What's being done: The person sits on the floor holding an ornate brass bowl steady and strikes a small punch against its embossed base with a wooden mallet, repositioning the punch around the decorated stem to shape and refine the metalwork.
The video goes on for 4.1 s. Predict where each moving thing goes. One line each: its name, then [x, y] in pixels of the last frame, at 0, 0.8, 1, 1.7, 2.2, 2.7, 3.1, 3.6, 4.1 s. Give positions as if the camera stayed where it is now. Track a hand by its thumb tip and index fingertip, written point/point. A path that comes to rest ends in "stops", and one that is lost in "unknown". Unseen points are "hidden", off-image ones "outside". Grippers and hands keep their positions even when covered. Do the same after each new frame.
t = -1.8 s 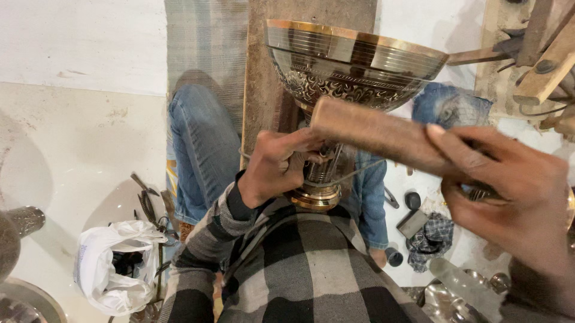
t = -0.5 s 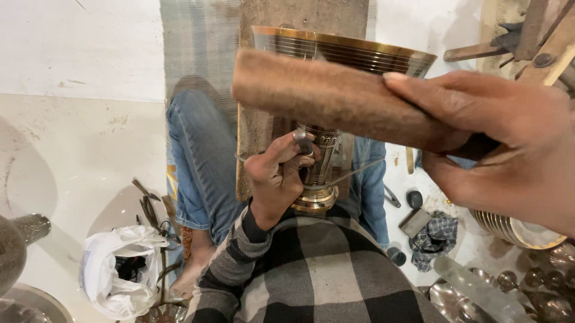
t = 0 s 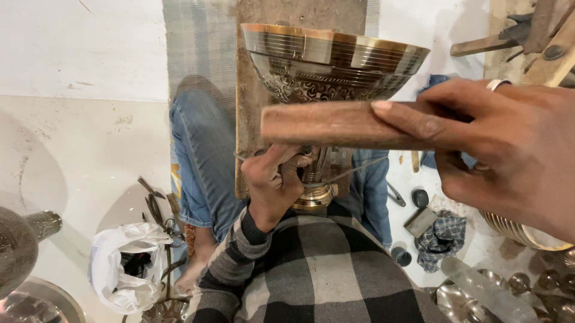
wooden mallet stick: [377, 126] [431, 194] [412, 204] [375, 111] [365, 108] [362, 128] [417, 130] [332, 131] [332, 82]
small dark metal punch: [305, 151] [344, 171] [347, 184] [298, 155] [305, 153] [307, 156] [276, 139] [288, 148] [292, 146]
left hand: [296, 149]/[304, 135] [299, 171]/[341, 153] [306, 166]/[352, 164] [290, 156]/[293, 140] [297, 155]/[302, 143] [293, 166]/[306, 145] [289, 148]/[279, 130] [294, 153]/[291, 134] [290, 153]/[291, 133]
right hand: [431, 159]/[388, 105] [420, 211]/[450, 191] [405, 219]/[430, 207] [440, 160]/[393, 99] [423, 158]/[391, 98] [409, 157]/[379, 122] [393, 178]/[416, 131] [383, 168]/[368, 121] [400, 147]/[336, 98]

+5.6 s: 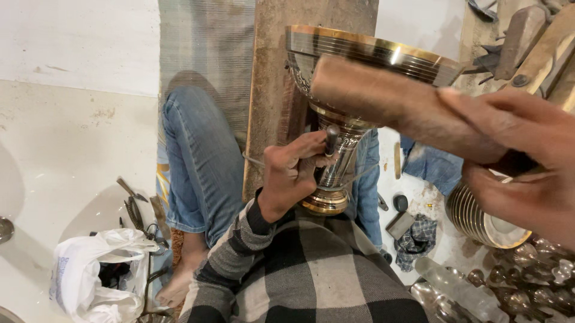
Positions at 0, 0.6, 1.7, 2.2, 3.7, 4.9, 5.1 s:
wooden mallet stick: [418, 115] [393, 119] [408, 155] [397, 120] [430, 100] [420, 198] [424, 164]
small dark metal punch: [331, 141] [316, 148] [319, 161] [301, 137] [353, 130] [332, 124] [313, 125]
left hand: [317, 153]/[329, 128] [309, 154]/[315, 136] [304, 165]/[335, 147] [308, 145]/[306, 125] [339, 133]/[357, 113] [339, 136]/[340, 112] [321, 134]/[320, 115]
right hand: [470, 172]/[443, 102] [471, 161]/[408, 105] [459, 195]/[440, 133] [464, 166]/[425, 102] [486, 149]/[464, 85] [389, 214]/[406, 201] [400, 194]/[427, 163]

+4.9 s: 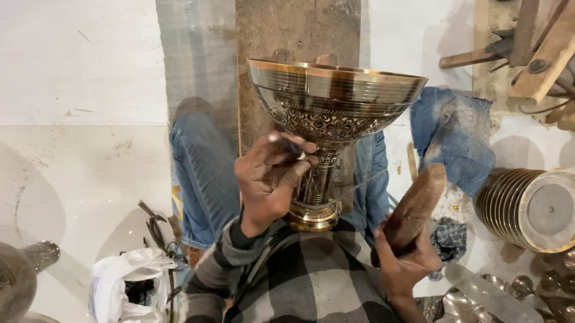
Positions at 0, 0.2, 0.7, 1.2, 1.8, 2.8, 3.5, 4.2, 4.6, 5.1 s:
wooden mallet stick: [413, 211] [407, 177] [330, 114] [344, 113] [341, 122] [379, 142] [461, 172] [399, 229] [419, 182] [345, 138]
small dark metal punch: [294, 150] [283, 149] [286, 151] [285, 154] [292, 160] [309, 169] [358, 163] [370, 203] [290, 161] [296, 166]
left hand: [304, 160]/[298, 138] [293, 156]/[288, 140] [286, 160]/[293, 141] [290, 164]/[275, 136] [291, 161]/[289, 142] [296, 166]/[304, 149] [314, 182]/[352, 154] [345, 179]/[378, 187] [303, 168]/[304, 158] [287, 170]/[295, 154]
right hand: [381, 230]/[399, 214] [385, 209]/[410, 176] [417, 153]/[343, 99] [440, 140]/[350, 90] [432, 151]/[355, 104] [462, 162]/[393, 125] [451, 206]/[465, 172] [397, 240]/[421, 229] [395, 211]/[416, 183] [419, 157]/[349, 110]

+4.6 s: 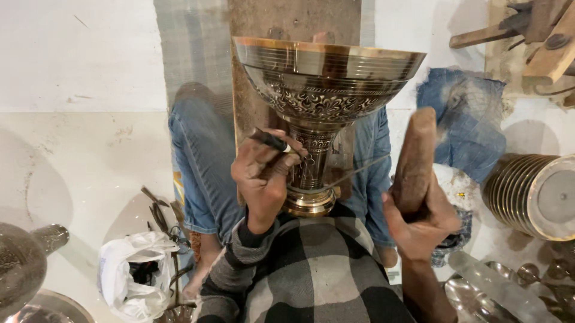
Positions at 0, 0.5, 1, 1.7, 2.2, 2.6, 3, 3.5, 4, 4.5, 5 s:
wooden mallet stick: [414, 166] [329, 118] [317, 88] [339, 119] [352, 128] [381, 124] [430, 103] [421, 159] [453, 203] [400, 189] [343, 132]
small dark metal punch: [278, 144] [285, 149] [282, 149] [298, 156] [301, 160] [310, 155] [319, 145] [336, 155] [367, 171] [294, 147] [285, 155]
left hand: [292, 152]/[291, 140] [276, 153]/[283, 137] [276, 151]/[283, 138] [288, 157]/[289, 139] [295, 156]/[293, 136] [304, 157]/[309, 139] [303, 162]/[316, 136] [314, 167]/[341, 136] [329, 170]/[373, 153] [309, 156]/[300, 131] [281, 160]/[284, 140]
right hand: [389, 196]/[411, 167] [408, 138]/[331, 87] [422, 124]/[337, 80] [416, 150]/[357, 105] [442, 151]/[374, 114] [458, 158]/[412, 103] [457, 169]/[447, 96] [462, 188]/[470, 139] [408, 213]/[437, 194] [380, 211]/[407, 187] [401, 161]/[377, 121]

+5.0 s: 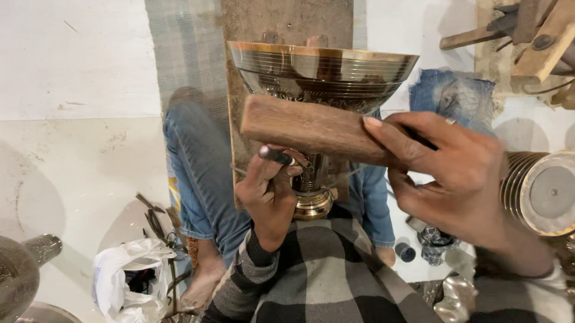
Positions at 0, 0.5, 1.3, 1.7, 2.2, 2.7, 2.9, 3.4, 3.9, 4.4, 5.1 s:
wooden mallet stick: [341, 135] [330, 128] [327, 153] [363, 132] [390, 153] [434, 141] [427, 157] [441, 179] [390, 187] [348, 143] [374, 141]
small dark metal punch: [283, 159] [284, 163] [290, 167] [293, 168] [307, 163] [319, 158] [334, 161] [362, 172] [312, 148] [290, 165] hidden
left hand: [279, 164]/[282, 143] [278, 173]/[286, 150] [282, 168]/[283, 177] [291, 173]/[271, 151] [296, 177]/[295, 168] [316, 188]/[322, 151] [320, 189]/[339, 145] [340, 177]/[369, 152] [322, 155]/[325, 132] [285, 169]/[290, 148] [282, 180]/[287, 179]
right hand: [399, 161]/[374, 123] [424, 150]/[336, 108] [437, 175]/[356, 135] [445, 160]/[374, 123] [438, 176]/[393, 144] [469, 170]/[469, 118] [446, 171]/[439, 145] [416, 204]/[428, 184] [378, 211]/[402, 185] [398, 171]/[388, 129] [424, 157]/[363, 131]

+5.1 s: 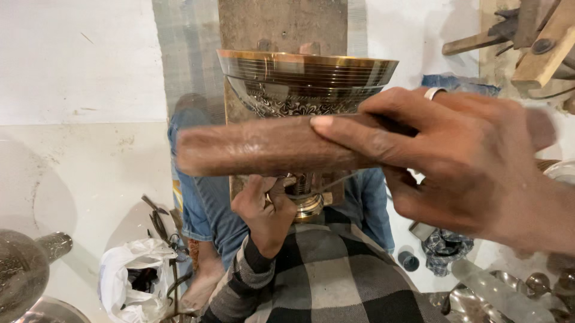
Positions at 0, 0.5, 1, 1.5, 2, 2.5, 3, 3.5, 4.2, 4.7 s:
wooden mallet stick: [346, 144] [378, 162] [382, 157] [402, 155] [397, 175] [366, 132] [422, 66] [432, 50] [414, 152] [379, 163]
small dark metal punch: hidden hidden hidden [324, 166] [292, 169] [298, 170] [256, 175] [220, 157] [252, 153] [320, 149]
left hand: [270, 182]/[274, 181] [276, 180]/[279, 168] [283, 181]/[289, 180] [306, 194]/[323, 158] [288, 169]/[291, 149] [278, 189]/[285, 163] [277, 179]/[260, 161] [235, 158]/[220, 148] [265, 160]/[260, 141] [297, 178]/[313, 137]
right hand: [397, 160]/[333, 133] [412, 187]/[359, 151] [393, 159]/[357, 124] [438, 182]/[446, 136] [382, 203]/[403, 168] [415, 177]/[373, 135] [389, 86]/[387, 47] [366, 99]/[394, 73] [357, 180]/[363, 170] [383, 192]/[403, 165]

